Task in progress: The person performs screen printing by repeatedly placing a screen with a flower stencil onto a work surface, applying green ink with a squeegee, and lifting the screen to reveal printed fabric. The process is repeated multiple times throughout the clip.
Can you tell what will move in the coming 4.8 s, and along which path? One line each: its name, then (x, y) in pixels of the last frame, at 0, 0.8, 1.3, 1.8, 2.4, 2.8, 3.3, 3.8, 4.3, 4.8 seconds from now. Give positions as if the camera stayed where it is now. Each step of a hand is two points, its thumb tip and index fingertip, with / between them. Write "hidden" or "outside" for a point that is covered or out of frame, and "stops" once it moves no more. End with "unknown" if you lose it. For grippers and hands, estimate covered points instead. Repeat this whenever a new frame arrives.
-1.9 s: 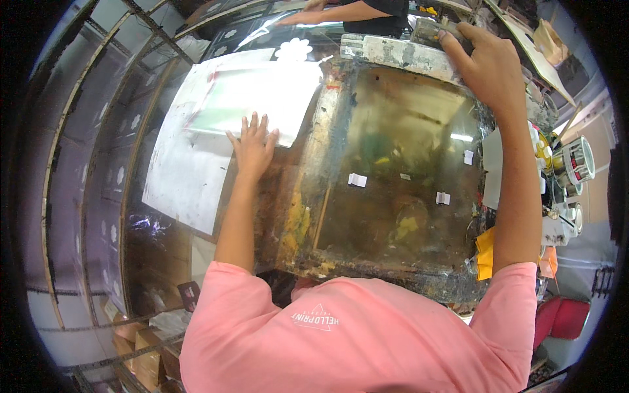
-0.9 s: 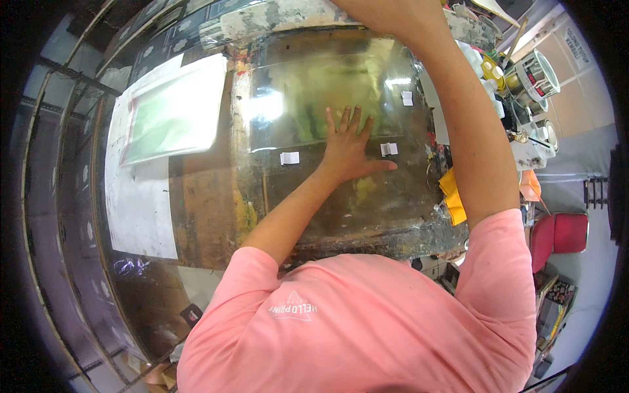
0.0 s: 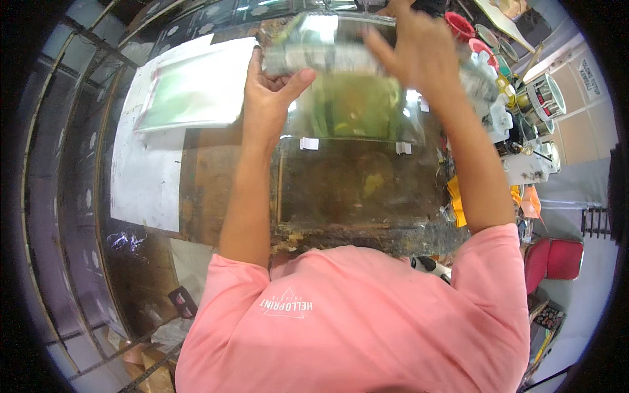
wooden screen printing frame: (359, 51) (358, 87) (362, 84) (362, 82) (367, 34) (354, 12) (363, 12) (356, 18) (357, 18) (358, 9)
squeegee: (403, 34) (357, 99) (353, 46) (362, 131) (372, 11) outside outside outside outside hidden
clear plastic sheet: (349, 106) hidden hidden hidden (355, 94) (358, 90) (287, 66) (243, 55) outside hidden
clear plastic sheet: hidden hidden hidden hidden hidden hidden hidden hidden (195, 90) (342, 93)
left hand: (326, 87)/(288, 63) (328, 166)/(294, 127) (330, 163)/(290, 121) (328, 157)/(288, 119) (298, 122)/(271, 106) (303, 112)/(302, 117) (216, 68)/(219, 73) (200, 95)/(178, 85) (210, 91)/(212, 89) (398, 164)/(378, 111)
right hand: (365, 32)/(389, 19) (353, 109)/(362, 99) (349, 49)/(357, 43) (359, 132)/(373, 122) (370, 16)/(385, 6) outside outside outside outside outside

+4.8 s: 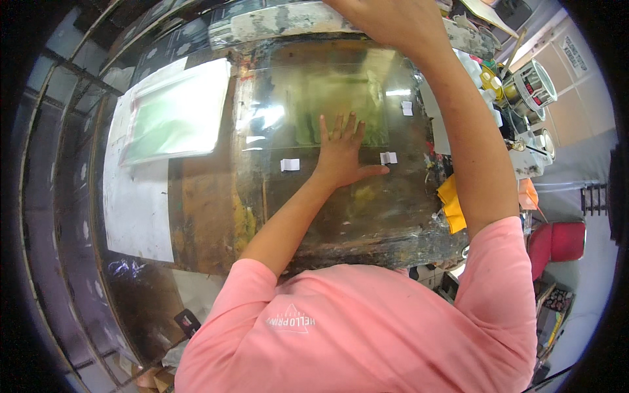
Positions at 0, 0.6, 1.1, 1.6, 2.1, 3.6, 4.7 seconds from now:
wooden screen printing frame: (319, 20) (323, 16) (323, 19) (336, 96) (336, 98) (323, 39) (318, 12)
squeegee: hidden hidden hidden (341, 140) (331, 92) (330, 8) outside
clear plastic sheet: (319, 106) (334, 114) (328, 116) hidden hidden (325, 109) (206, 92)
left hand: (385, 173)/(359, 120) (404, 181)/(381, 128) (371, 139)/(336, 98) (313, 173)/(274, 140) (310, 186)/(275, 151) (277, 143)/(250, 132) (160, 109)/(155, 113)
right hand: outside outside outside (341, 149)/(355, 140) (329, 104)/(337, 94) (327, 14)/(348, 3) outside

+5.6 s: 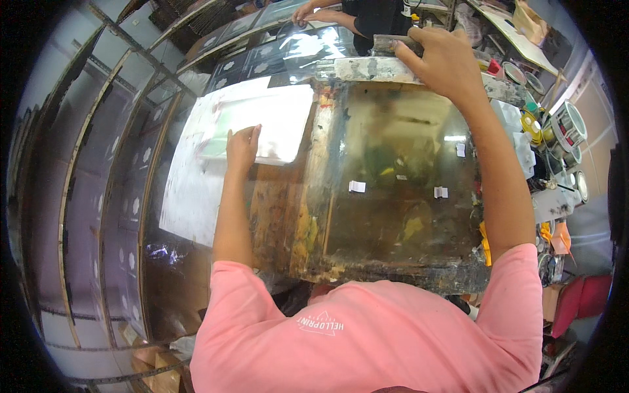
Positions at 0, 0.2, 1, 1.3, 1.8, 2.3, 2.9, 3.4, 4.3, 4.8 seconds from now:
wooden screen printing frame: (398, 69) (398, 72) (396, 68) (395, 70) (398, 71) (392, 67) (400, 104) (405, 134) (404, 133) (408, 121)
squeegee: (401, 44) (400, 47) hidden hidden hidden hidden (431, 87) (400, 186) (400, 128) (406, 148)
clear plastic sheet: (255, 126) (282, 125) (396, 148) (397, 148) (394, 147) (393, 147) (392, 156) stops
left hand: (261, 126)/(262, 130) (311, 136)/(306, 142) (444, 213)/(429, 169) (444, 214)/(430, 170) (418, 166)/(393, 138) (444, 225)/(436, 176) (369, 134)/(341, 116) (371, 205)/(342, 172) (372, 205)/(340, 169) (366, 164)/(334, 141)
right hand: (400, 49)/(416, 40) (398, 50)/(417, 42) (398, 36)/(422, 44) (399, 40)/(422, 46) (401, 49)/(420, 43) (401, 48)/(419, 38) (402, 90)/(417, 68) (400, 195)/(406, 183) (397, 131)/(405, 123) (403, 156)/(416, 143)

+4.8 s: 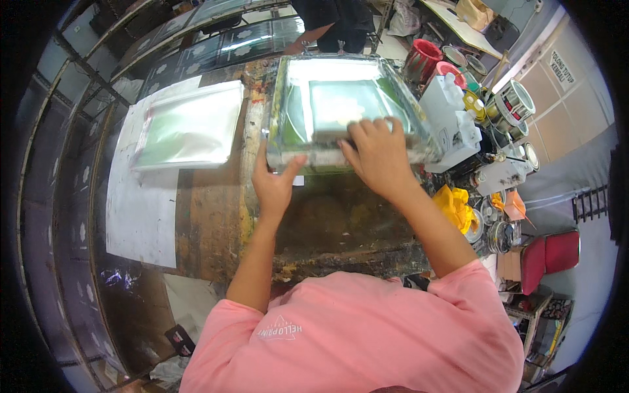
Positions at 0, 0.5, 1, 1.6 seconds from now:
wooden screen printing frame: (344, 108) (339, 54) (335, 54) (326, 52)
squeegee: (344, 136) (333, 28) (335, 28) (338, 26)
clear plastic sheet: (339, 169) (337, 133) (330, 118) (226, 113)
left hand: (303, 156)/(267, 136) (282, 172)/(268, 163) (256, 113)/(260, 118) (174, 118)/(163, 121)
right hand: (341, 144)/(353, 129) (337, 26)/(358, 33) (333, 28)/(354, 28) (341, 26)/(358, 19)

